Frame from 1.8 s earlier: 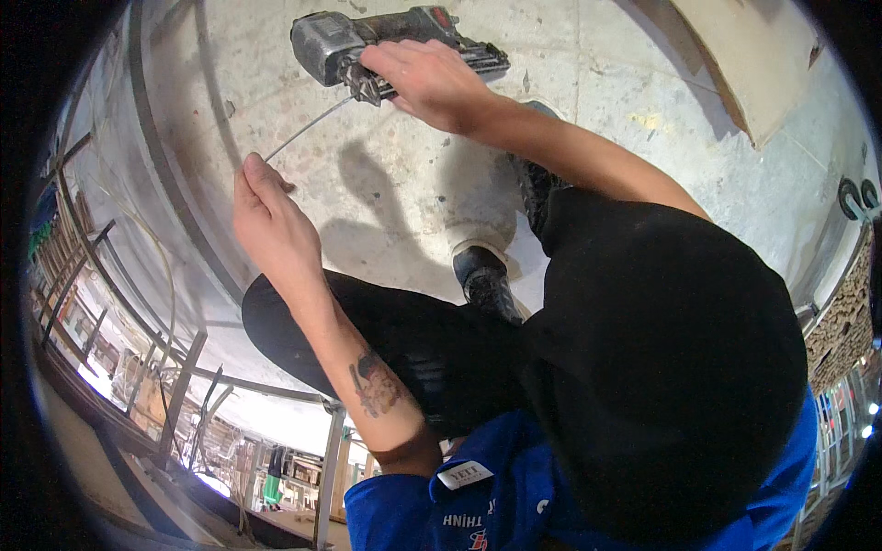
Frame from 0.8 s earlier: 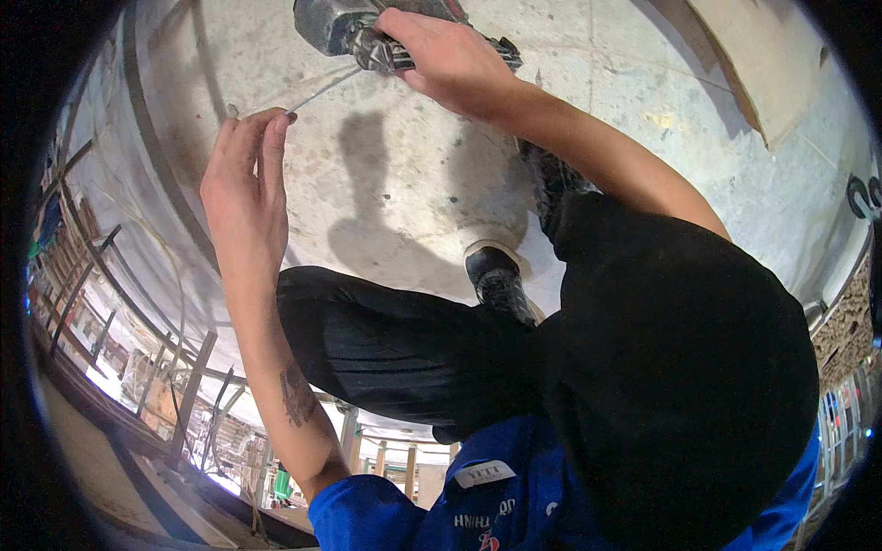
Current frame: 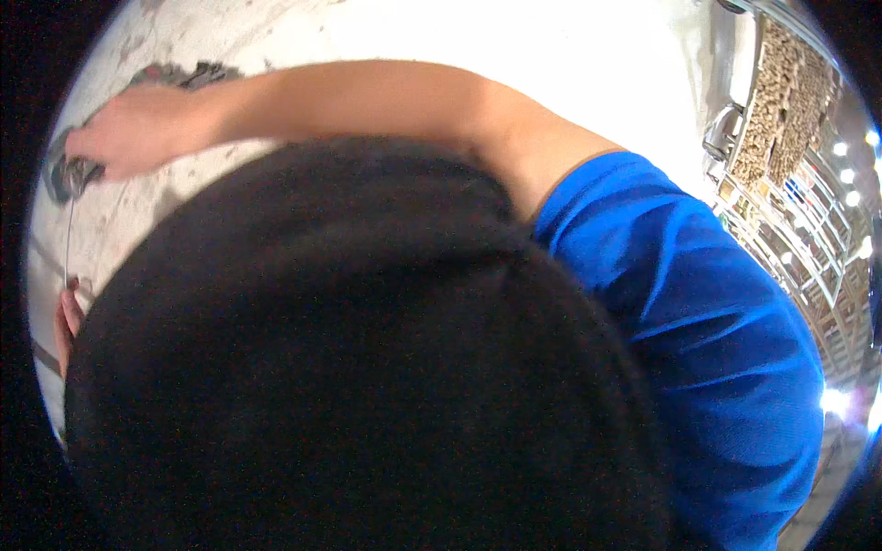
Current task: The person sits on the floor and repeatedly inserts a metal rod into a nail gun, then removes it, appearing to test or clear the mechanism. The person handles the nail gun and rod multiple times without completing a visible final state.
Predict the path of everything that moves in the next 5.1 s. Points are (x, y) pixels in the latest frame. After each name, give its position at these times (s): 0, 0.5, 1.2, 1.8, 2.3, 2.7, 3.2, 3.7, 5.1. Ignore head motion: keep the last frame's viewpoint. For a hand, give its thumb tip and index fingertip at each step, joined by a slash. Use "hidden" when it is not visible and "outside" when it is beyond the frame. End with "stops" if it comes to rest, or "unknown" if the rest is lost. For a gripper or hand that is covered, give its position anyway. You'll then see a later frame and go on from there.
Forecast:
gray and black nail gun: (103, 124) (98, 140) (105, 152) (115, 156) (140, 96) (131, 79) (103, 147) (113, 165) (127, 148)
thin L-shaped metal rod (hex key): (69, 241) (75, 219) (95, 258) (103, 241) (101, 238) (99, 235) (97, 231) (102, 253) (110, 240)
left hand: (80, 287)/(75, 268) (57, 270)/(55, 255) (89, 277)/(94, 272) (97, 257)/(100, 252) (119, 182)/(122, 198) (111, 176)/(113, 187) (91, 251)/(101, 245) (95, 260)/(96, 260) (98, 246)/(111, 280)
right hand: (94, 186)/(82, 162) (115, 125)/(100, 105) (141, 172)/(119, 146) (165, 153)/(134, 144) (192, 78)/(163, 76) (171, 90)/(161, 61) (145, 156)/(124, 129) (160, 171)/(125, 166) (166, 186)/(127, 180)

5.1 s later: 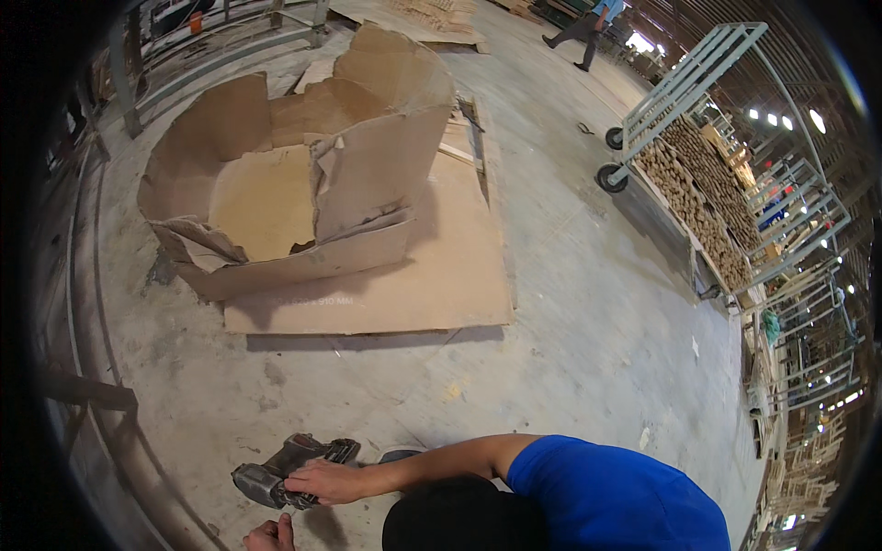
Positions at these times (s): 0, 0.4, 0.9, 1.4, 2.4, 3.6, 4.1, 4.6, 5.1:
thin L-shaped metal rod (hex key): (291, 515) (297, 528) (302, 534) (309, 529) (300, 516) hidden hidden (276, 499) (280, 486)
left hand: (285, 514)/(284, 535) (287, 529)/outside (297, 541)/outside (307, 547)/(302, 537) (300, 516)/(313, 526) (306, 510)/(294, 502) (297, 500)/(283, 488) (258, 507)/(261, 493) (266, 521)/(261, 502)
right hand: (319, 500)/(291, 488) (323, 509)/(288, 499) (311, 512)/(300, 510) (329, 511)/(300, 505) (319, 499)/(290, 490) (322, 488)/(301, 477) (308, 495)/(288, 485) (301, 486)/(292, 479) (300, 465)/(293, 460)

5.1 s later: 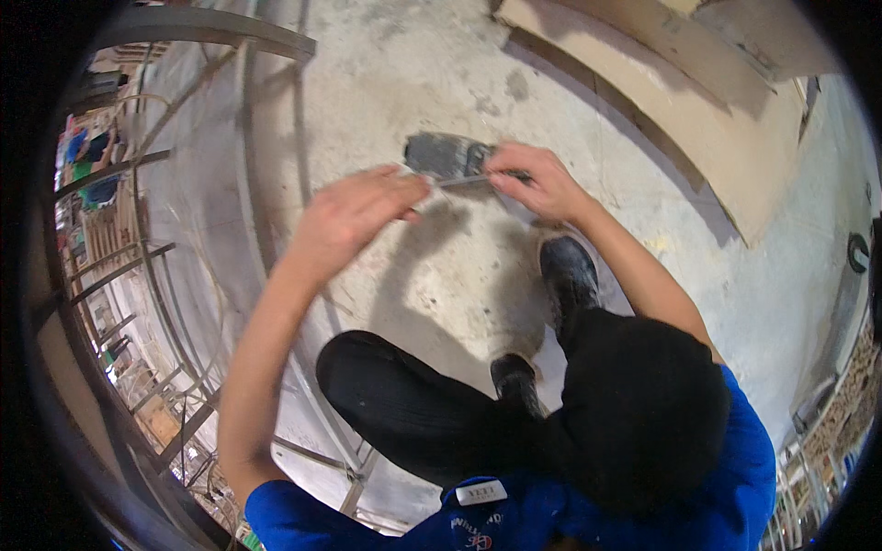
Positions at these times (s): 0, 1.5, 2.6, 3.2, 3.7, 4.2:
gray and black nail gun: (466, 157) (514, 174) (517, 194) (497, 190) (467, 174) (466, 189)
thin L-shaped metal rod (hex key): (455, 182) (448, 108) (447, 177) (433, 185) (465, 193) (447, 203)
left hand: (404, 208)/(424, 183) (348, 52)/(455, 142) (359, 141)/(444, 207) (365, 216)/(423, 223) (333, 144)/(396, 202) (343, 164)/(409, 194)
right hand: (492, 177)/(487, 168) (479, 211)/(486, 133) (483, 226)/(480, 152) (473, 225)/(464, 149) (478, 216)/(465, 152) (467, 221)/(463, 170)

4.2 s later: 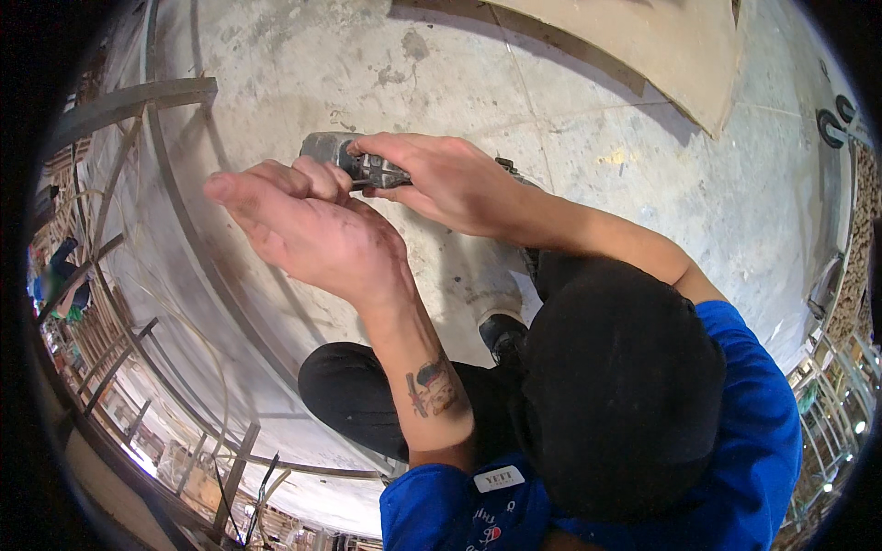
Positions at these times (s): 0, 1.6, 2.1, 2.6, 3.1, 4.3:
gray and black nail gun: (369, 163) (376, 163) (428, 158) (447, 149) (357, 195) (359, 219)
thin L-shaped metal rod (hex key): (324, 186) (323, 208) (353, 211) (400, 194) (318, 214) (279, 254)
left hand: (204, 192)/(286, 192) (218, 225)/(285, 229) (278, 231)/(315, 218) (396, 193)/(394, 207) (253, 230)/(256, 203) (199, 301)/(215, 274)
right hand: (382, 195)/(360, 145) (393, 197)/(357, 153) (403, 197)/(383, 180) (410, 193)/(396, 184) (378, 202)/(336, 180) (375, 240)/(338, 197)

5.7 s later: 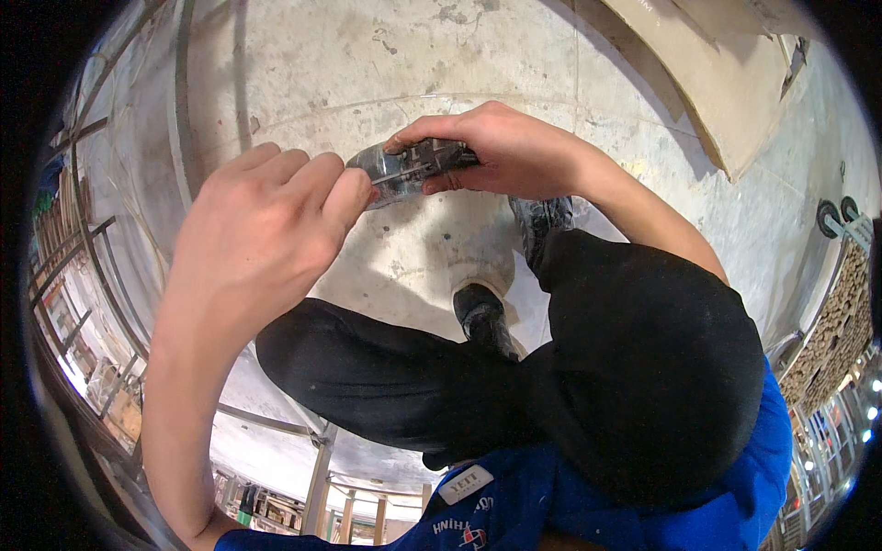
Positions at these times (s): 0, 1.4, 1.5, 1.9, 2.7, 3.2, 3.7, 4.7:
gray and black nail gun: (411, 165) (500, 144) (487, 112) (446, 115) (468, 123) (466, 127) stops
thin L-shaped metal rod (hex key): (372, 182) (417, 200) (423, 190) (404, 163) (439, 166) (439, 152) (369, 153) (367, 140)
left hand: (345, 210)/(324, 198) (412, 196)/(417, 223) (415, 189)/(428, 207) (424, 146)/(421, 133) (439, 170)/(434, 192) (448, 154)/(436, 139) (435, 142)/(423, 142) (426, 144)/(420, 142)
right hand: (430, 188)/(385, 148) (467, 173)/(428, 147) (458, 158)/(413, 137) (465, 138)/(414, 96) (482, 143)/(431, 115) (481, 143)/(433, 101) (456, 150)/(424, 99) (458, 156)/(436, 88)

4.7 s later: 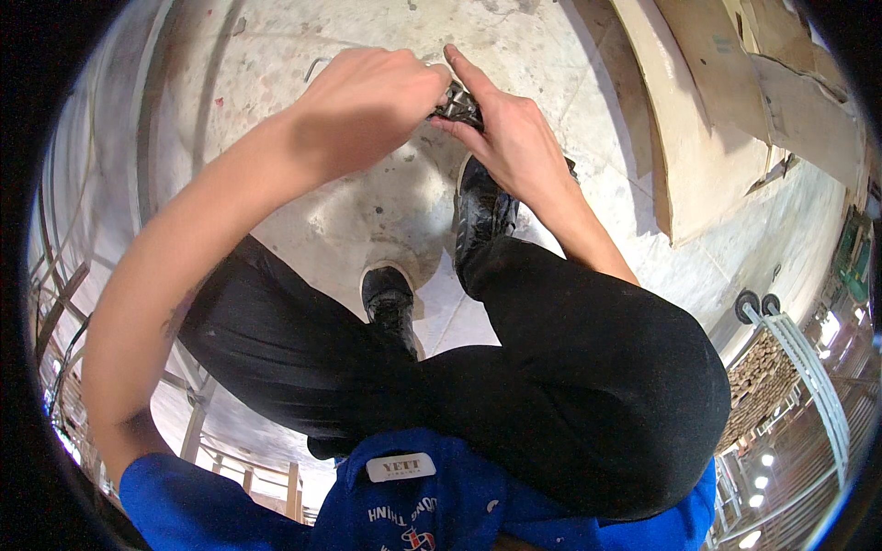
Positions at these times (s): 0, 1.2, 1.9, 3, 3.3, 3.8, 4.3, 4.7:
gray and black nail gun: (458, 105) (458, 87) (452, 89) (460, 117) (477, 130) (450, 99) (457, 80) (451, 90)
thin L-shaped metal rod (hex key): (361, 72) (419, 81) (418, 84) (386, 146) (381, 158) (394, 93) (410, 77) (411, 85)
left hand: (419, 101)/(415, 95) (417, 90)/(417, 73) (408, 87)/(408, 73) (397, 116)/(398, 113) (400, 152)/(390, 165) (389, 108)/(403, 92) (389, 77)/(384, 75) (386, 82)/(396, 73)
right hand: (442, 127)/(455, 52) (445, 117)/(473, 31) (430, 120)/(459, 28) (444, 135)/(435, 57) (446, 151)/(412, 101) (440, 131)/(450, 49) (452, 116)/(472, 36) (444, 124)/(455, 44)

